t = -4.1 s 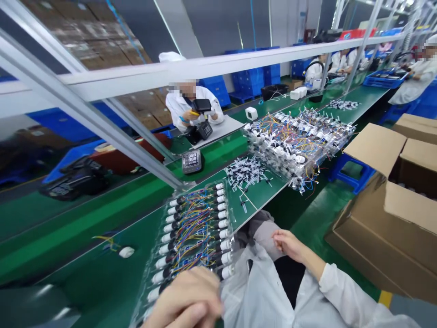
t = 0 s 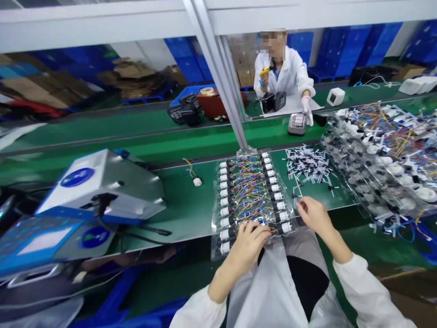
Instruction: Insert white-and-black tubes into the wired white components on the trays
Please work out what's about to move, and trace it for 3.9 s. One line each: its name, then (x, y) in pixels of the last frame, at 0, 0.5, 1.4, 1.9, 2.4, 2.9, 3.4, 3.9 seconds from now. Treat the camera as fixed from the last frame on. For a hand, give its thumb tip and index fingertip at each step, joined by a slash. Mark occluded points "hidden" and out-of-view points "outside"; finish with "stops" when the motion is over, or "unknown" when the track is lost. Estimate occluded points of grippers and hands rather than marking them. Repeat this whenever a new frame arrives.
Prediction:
white-and-black tube: (295, 194) (291, 197) (312, 226) (300, 216) (302, 223) (296, 229) (294, 230) (293, 226)
left hand: (262, 240)/(272, 235) (281, 238)/(285, 228) (283, 235)/(284, 224) (286, 235)/(285, 223) (285, 234)/(284, 223) (284, 233)/(282, 223) stops
right hand: (301, 204)/(299, 205) (297, 201)/(292, 200) (305, 224)/(305, 219) (290, 223)/(293, 222) (290, 223)/(292, 223) (285, 227)/(290, 229) stops

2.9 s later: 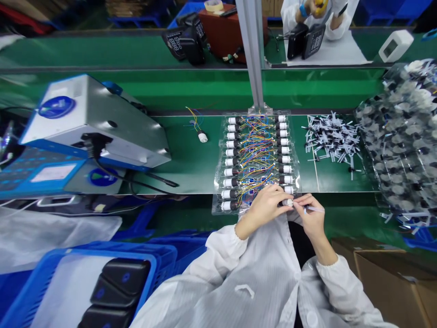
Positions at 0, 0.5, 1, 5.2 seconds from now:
right hand: (296, 203)/(300, 206) (294, 204)/(296, 207) (297, 203)/(299, 206) (363, 191)/(355, 188)

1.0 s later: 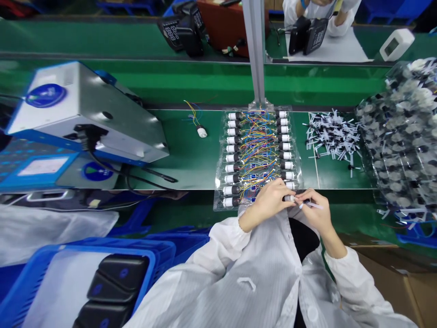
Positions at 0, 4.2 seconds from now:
white-and-black tube: (308, 202) (316, 199)
right hand: (298, 200)/(300, 202) (365, 188)/(356, 185)

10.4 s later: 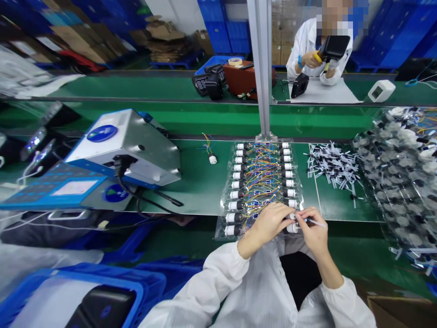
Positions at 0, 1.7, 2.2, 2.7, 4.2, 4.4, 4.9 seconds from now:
white-and-black tube: hidden hidden hidden (364, 202) (308, 204) stops
left hand: (295, 222)/(296, 213) (297, 220)/(297, 208) (297, 230)/(299, 216) (296, 211)/(296, 204) stops
right hand: (298, 215)/(302, 218) (296, 215)/(299, 218) (333, 210)/(332, 204) (352, 206)/(354, 204) (297, 201)/(303, 205) (297, 204)/(300, 207) (298, 205)/(302, 208)

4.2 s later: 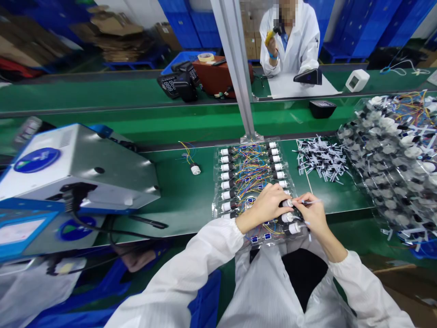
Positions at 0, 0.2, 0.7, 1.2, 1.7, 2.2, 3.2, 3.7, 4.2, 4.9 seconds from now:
white-and-black tube: hidden hidden hidden hidden hidden (321, 191) (336, 184) (301, 184) (301, 192) (298, 195)
left hand: (295, 211)/(292, 201) (295, 211)/(293, 202) (295, 212)/(293, 203) (296, 209)/(294, 198) (289, 201)/(287, 195) (289, 200)/(289, 195) stops
right hand: (293, 201)/(299, 205) (293, 204)/(296, 207) (294, 205)/(298, 208) (304, 211)/(303, 195) (329, 180)/(331, 182) (325, 196)/(329, 189) (336, 187)/(334, 188) (291, 185)/(297, 184) (289, 191)/(294, 192) (289, 192)/(291, 195)

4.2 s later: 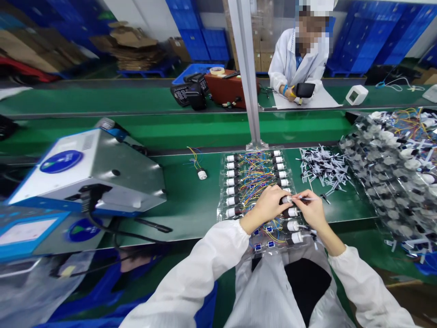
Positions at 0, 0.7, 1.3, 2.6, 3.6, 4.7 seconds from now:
white-and-black tube: hidden hidden hidden (327, 195) (302, 189) (299, 192)
left hand: (293, 205)/(292, 197) (294, 205)/(292, 198) (294, 207)/(293, 199) (288, 197)/(288, 191) (290, 196)/(289, 188) (291, 196)/(289, 191)
right hand: (293, 198)/(298, 200) (293, 200)/(295, 203) (295, 200)/(296, 202) (325, 198)/(329, 201) (294, 188)/(295, 189) (290, 190)/(294, 193)

